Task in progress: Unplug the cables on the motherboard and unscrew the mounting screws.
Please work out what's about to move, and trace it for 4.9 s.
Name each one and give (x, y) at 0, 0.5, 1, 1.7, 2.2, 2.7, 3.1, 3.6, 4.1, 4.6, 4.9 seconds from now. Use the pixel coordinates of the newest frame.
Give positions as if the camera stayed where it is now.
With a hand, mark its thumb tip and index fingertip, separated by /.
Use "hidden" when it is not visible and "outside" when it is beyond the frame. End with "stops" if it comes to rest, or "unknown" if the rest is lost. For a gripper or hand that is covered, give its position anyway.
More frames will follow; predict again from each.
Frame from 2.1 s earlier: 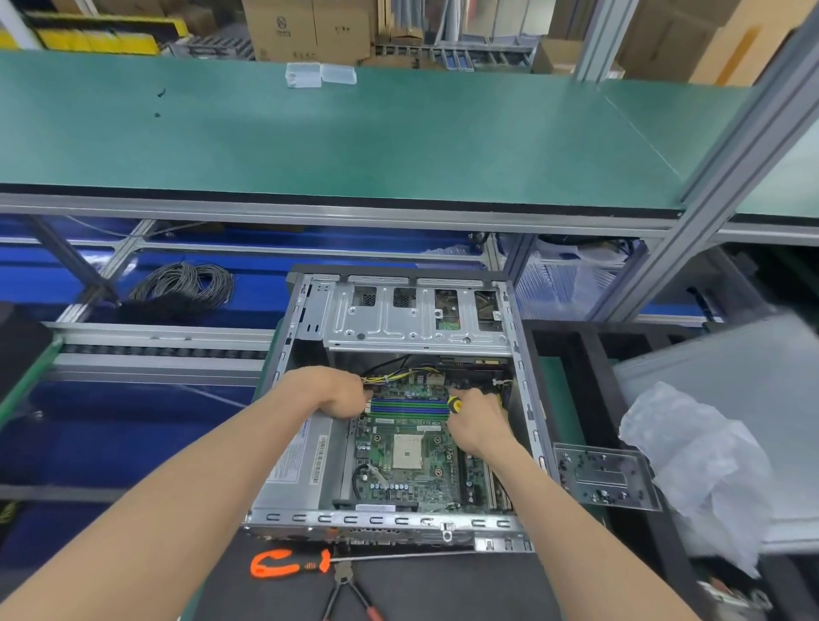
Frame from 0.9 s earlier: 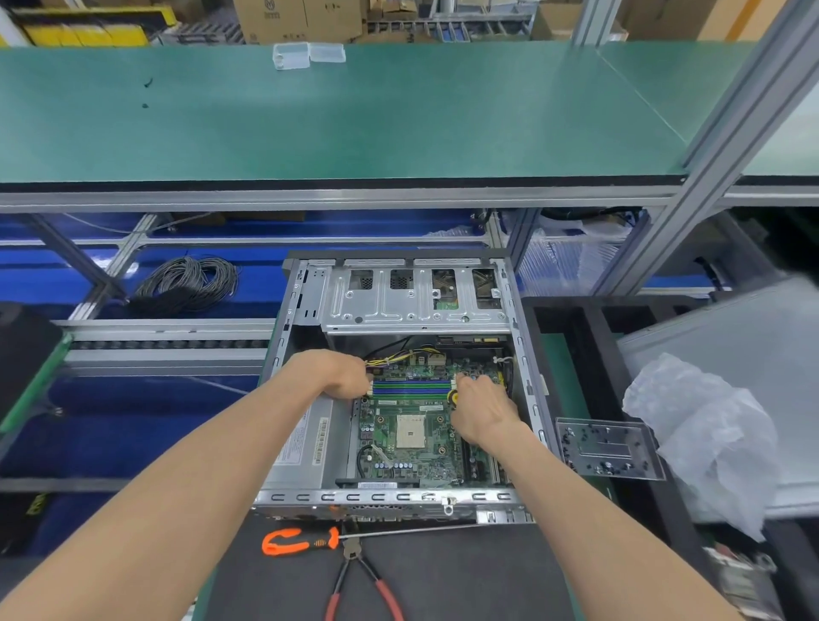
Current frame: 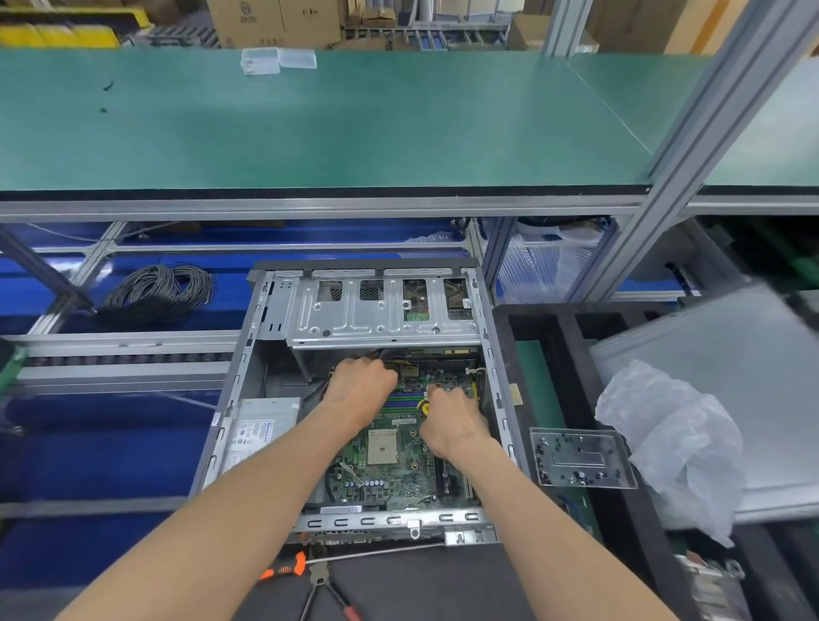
yellow-handled screwdriver: (425, 407) (428, 399) (450, 378) (623, 380) (566, 424) (569, 421) (566, 352) (436, 399) (398, 408) (394, 427) (393, 483)
green RAM stick: (403, 396) (404, 391) (407, 377) (568, 402) (533, 458) (541, 477) (535, 481) hidden hidden hidden hidden
yellow and black power cable bundle: (395, 362) (395, 362) (395, 362) (395, 362) (395, 362) (395, 362) (395, 362) (379, 366) (370, 369) stops
left hand: (361, 388)/(373, 387) (379, 377)/(377, 376) (412, 380)/(405, 384) (473, 351)/(470, 359) (451, 374)/(452, 381) (430, 374)/(432, 382) (395, 373)/(400, 379) (358, 367)/(369, 365) (347, 377)/(358, 368) (348, 385)/(363, 385) (346, 384)/(361, 386)
right hand: (435, 417)/(436, 395) (435, 411)/(437, 390) (425, 375)/(419, 390) (562, 391)/(570, 399) (536, 435)/(531, 438) (540, 432)/(541, 432) (531, 348)/(535, 354) (427, 390)/(434, 395) (409, 405)/(418, 405) (418, 425)/(403, 415) (422, 458)/(407, 441)

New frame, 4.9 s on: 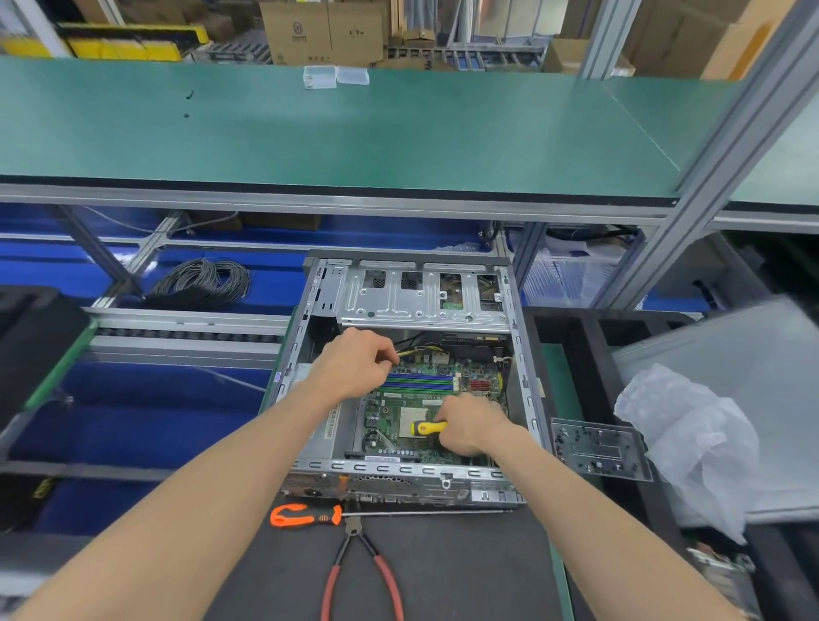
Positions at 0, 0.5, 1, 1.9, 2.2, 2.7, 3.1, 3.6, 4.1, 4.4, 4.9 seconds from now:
yellow-handled screwdriver: (433, 428) (437, 441) (428, 416) (426, 417) (427, 494) (415, 544) (446, 542) stops
yellow and black power cable bundle: (404, 352) (405, 352) (406, 352) (407, 353) (405, 358) (401, 362) (401, 363) (393, 358) (381, 355) (378, 350) (376, 349)
left hand: (386, 358)/(398, 361) (386, 359)/(397, 361) (385, 360)/(397, 363) (386, 369)/(396, 372) (381, 380)/(393, 379) (381, 385)/(393, 385) (380, 387)/(389, 387) (359, 360)/(370, 364) (351, 359)/(358, 367) (348, 379)/(353, 383) (347, 369)/(355, 375)
right hand: (450, 429)/(435, 417) (459, 436)/(434, 428) (446, 424)/(429, 417) (420, 427)/(418, 412) (428, 504)/(425, 487) (439, 542)/(433, 532) (402, 541)/(417, 541) (436, 395)/(426, 384) (399, 368)/(386, 361) (404, 363)/(382, 352) (399, 361)/(383, 358)

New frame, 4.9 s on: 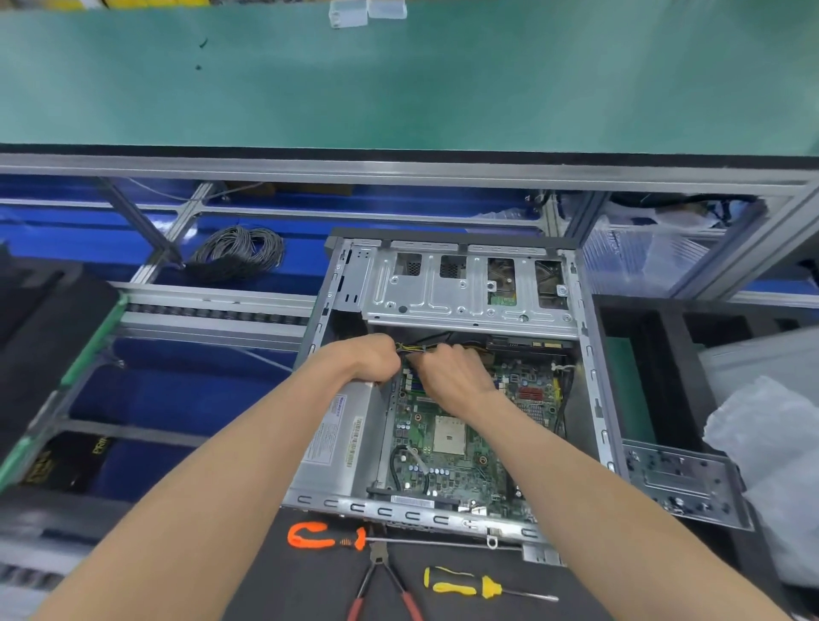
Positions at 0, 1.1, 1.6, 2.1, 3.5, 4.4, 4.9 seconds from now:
yellow and black power cable bundle: (408, 348) (402, 351) (434, 348) (466, 348) (406, 353) (409, 352) (388, 344)
left hand: (374, 371)/(383, 380) (379, 361)/(383, 375) (394, 369)/(407, 349) (454, 354)/(448, 342) (476, 358)/(469, 358) (471, 360)/(466, 363) (430, 345)/(446, 336)
right hand: (435, 362)/(416, 357) (416, 362)/(414, 361) (468, 403)/(447, 383) (488, 393)/(486, 383) (508, 402)/(496, 380) (508, 398)/(494, 377) (499, 413)/(494, 388)

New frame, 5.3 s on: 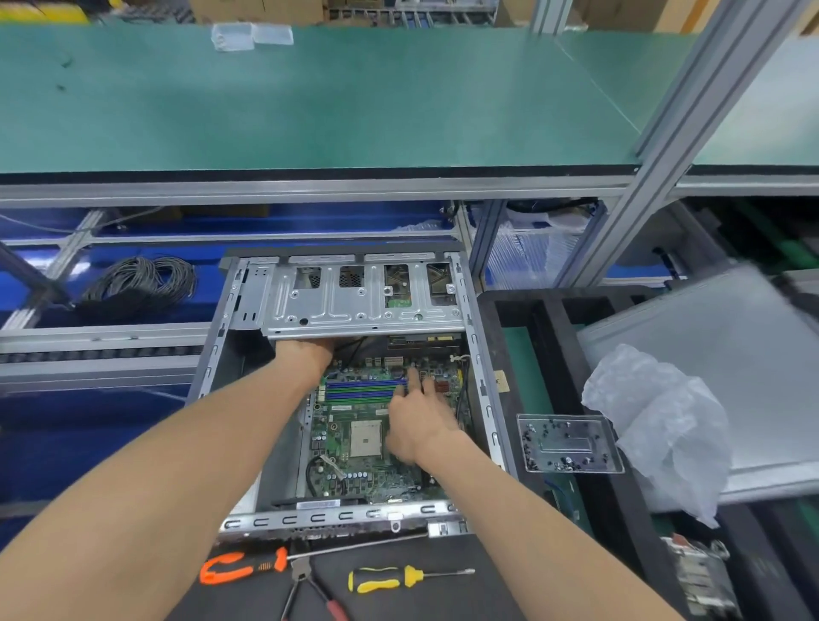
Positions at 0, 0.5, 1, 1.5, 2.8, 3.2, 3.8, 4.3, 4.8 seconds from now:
right hand: (399, 430)/(406, 389) (394, 438)/(403, 379) (396, 438)/(404, 382) (397, 440)/(403, 382) (396, 451)/(404, 386) (396, 445)/(405, 400) (400, 448)/(407, 405) (402, 447)/(405, 407) (397, 445)/(403, 387)

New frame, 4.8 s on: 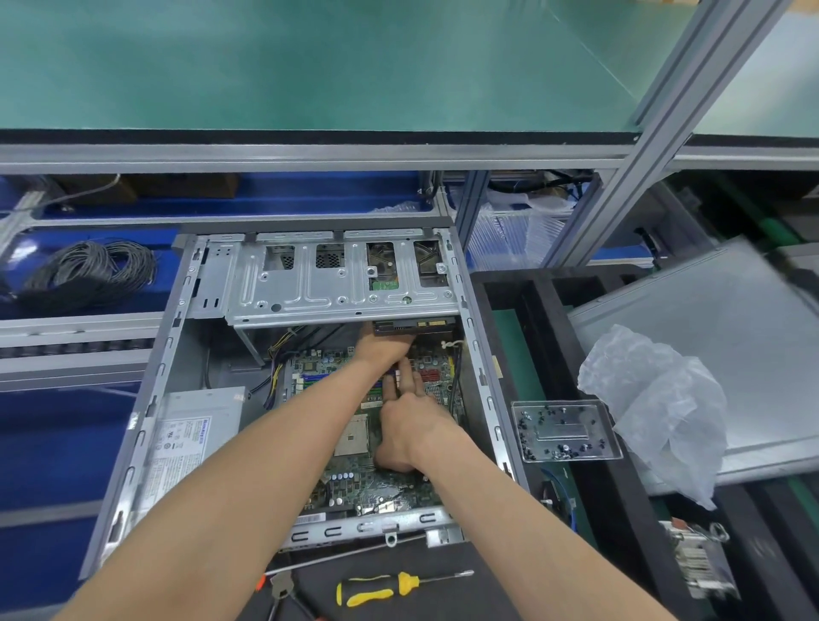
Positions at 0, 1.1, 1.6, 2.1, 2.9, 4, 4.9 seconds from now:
left hand: (412, 333)/(400, 340) (465, 372)/(450, 367) (456, 368)/(444, 366) (447, 363)/(441, 366) (449, 361)/(441, 365) (351, 327)/(353, 338) (367, 396)/(392, 407)
right hand: (387, 441)/(391, 377) (385, 441)/(391, 404) (386, 438)/(390, 414) (388, 438)/(390, 419) (392, 440)/(394, 416) (389, 434)/(394, 367) (421, 457)/(426, 438)

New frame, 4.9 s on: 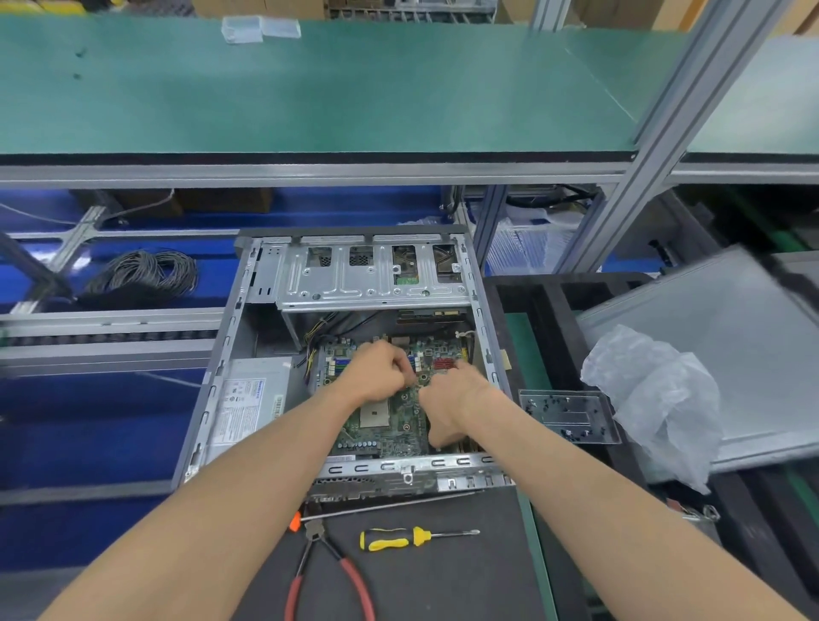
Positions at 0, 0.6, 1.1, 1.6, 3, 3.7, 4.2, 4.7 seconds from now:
thin black cable: (468, 373) (468, 373) (468, 373) (479, 430) (488, 442) (419, 344) (416, 333) hidden

